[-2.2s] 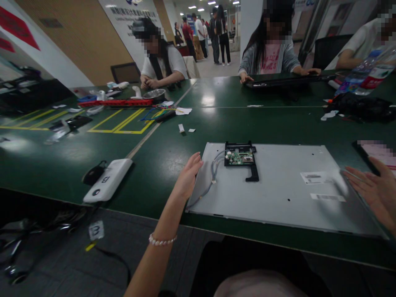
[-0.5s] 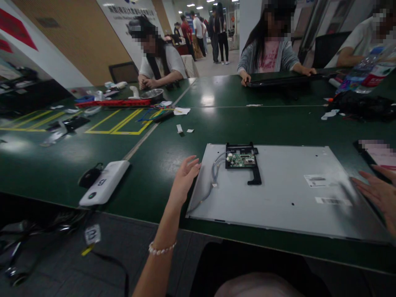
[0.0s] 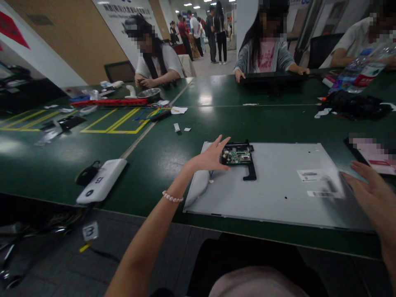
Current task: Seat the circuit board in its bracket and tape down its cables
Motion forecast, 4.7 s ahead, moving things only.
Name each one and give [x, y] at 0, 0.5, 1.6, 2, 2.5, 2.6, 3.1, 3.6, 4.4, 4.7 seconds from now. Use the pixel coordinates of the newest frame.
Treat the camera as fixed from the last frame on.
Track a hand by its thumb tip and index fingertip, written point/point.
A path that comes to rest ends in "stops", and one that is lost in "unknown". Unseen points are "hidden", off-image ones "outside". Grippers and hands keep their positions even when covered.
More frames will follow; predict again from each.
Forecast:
circuit board in black bracket with cables: [238, 154] [241, 156] [263, 170] stops
short white tape piece: [187, 130] [187, 130] [187, 130] [187, 130] [187, 130] [187, 130] [187, 130] [208, 136] [250, 150] [250, 152]
left hand: [228, 171]/[231, 140] [233, 169]/[239, 139] [216, 163]/[208, 143] [209, 173]/[205, 154] [208, 172]/[206, 156] [207, 171]/[205, 156] [195, 161]/[196, 153] [189, 129]/[187, 129] [248, 150]/[251, 153] [245, 153]/[249, 155]
right hand: [345, 176]/[352, 165] [343, 177]/[350, 165] [343, 178]/[348, 165] [294, 181]/[297, 145] [277, 183]/[274, 149] [277, 183]/[275, 150] [271, 184]/[271, 153] [275, 177]/[275, 150] [276, 172]/[276, 147] [277, 172]/[277, 147]

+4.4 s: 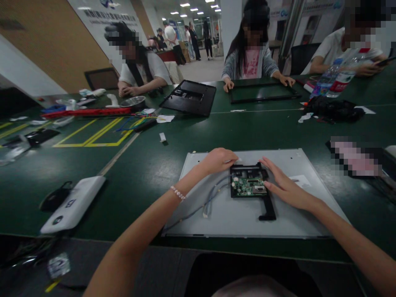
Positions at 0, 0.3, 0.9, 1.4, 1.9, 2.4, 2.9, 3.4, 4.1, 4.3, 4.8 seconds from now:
long white tape strip: [163, 137] [163, 137] [163, 137] [163, 137] [162, 138] [174, 138] [210, 186] [212, 190] [212, 190] [212, 191] [213, 197]
left hand: [236, 161]/[240, 163] [234, 164]/[238, 165] [239, 167]/[240, 167] [239, 164]/[238, 161] [165, 143]/[162, 136] [172, 135]/[171, 137] [214, 198]/[219, 195] [219, 210]/[225, 200] [215, 197]/[221, 190] [216, 197]/[221, 189] [219, 199]/[219, 186]

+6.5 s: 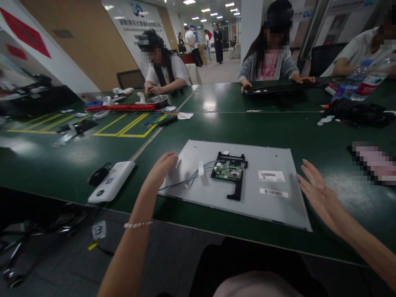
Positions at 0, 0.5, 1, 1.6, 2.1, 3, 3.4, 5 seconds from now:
grey metal display panel: [234, 179] [216, 171] [200, 168] [198, 167] [198, 167] [198, 167] [198, 167] [201, 171]
circuit board in black bracket with cables: [228, 169] [228, 169] [228, 169] [228, 169] [193, 152] [187, 149] stops
long white tape strip: [201, 168] [201, 168] [201, 168] [201, 168] [201, 168] [172, 147] [181, 131] [184, 134]
left hand: [178, 157]/[178, 154] [163, 153]/[165, 150] [160, 153]/[161, 153] unknown
right hand: [310, 179]/[305, 161] [267, 177]/[267, 156] [243, 183]/[245, 157] [238, 185]/[237, 163] [239, 186]/[235, 166] [235, 190]/[230, 173] [235, 192]/[229, 174] [262, 162]/[264, 152]

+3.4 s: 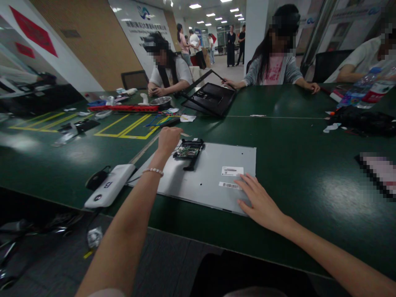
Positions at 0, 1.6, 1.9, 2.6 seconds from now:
grey metal display panel: [201, 172] [205, 177] [208, 181] [211, 182]
left hand: [179, 135]/[183, 134] [164, 146]/[163, 147] [161, 154]/[161, 155] unknown
right hand: [240, 201]/[234, 182] [271, 173]/[271, 160] [284, 178]/[278, 168] [291, 181]/[282, 172]

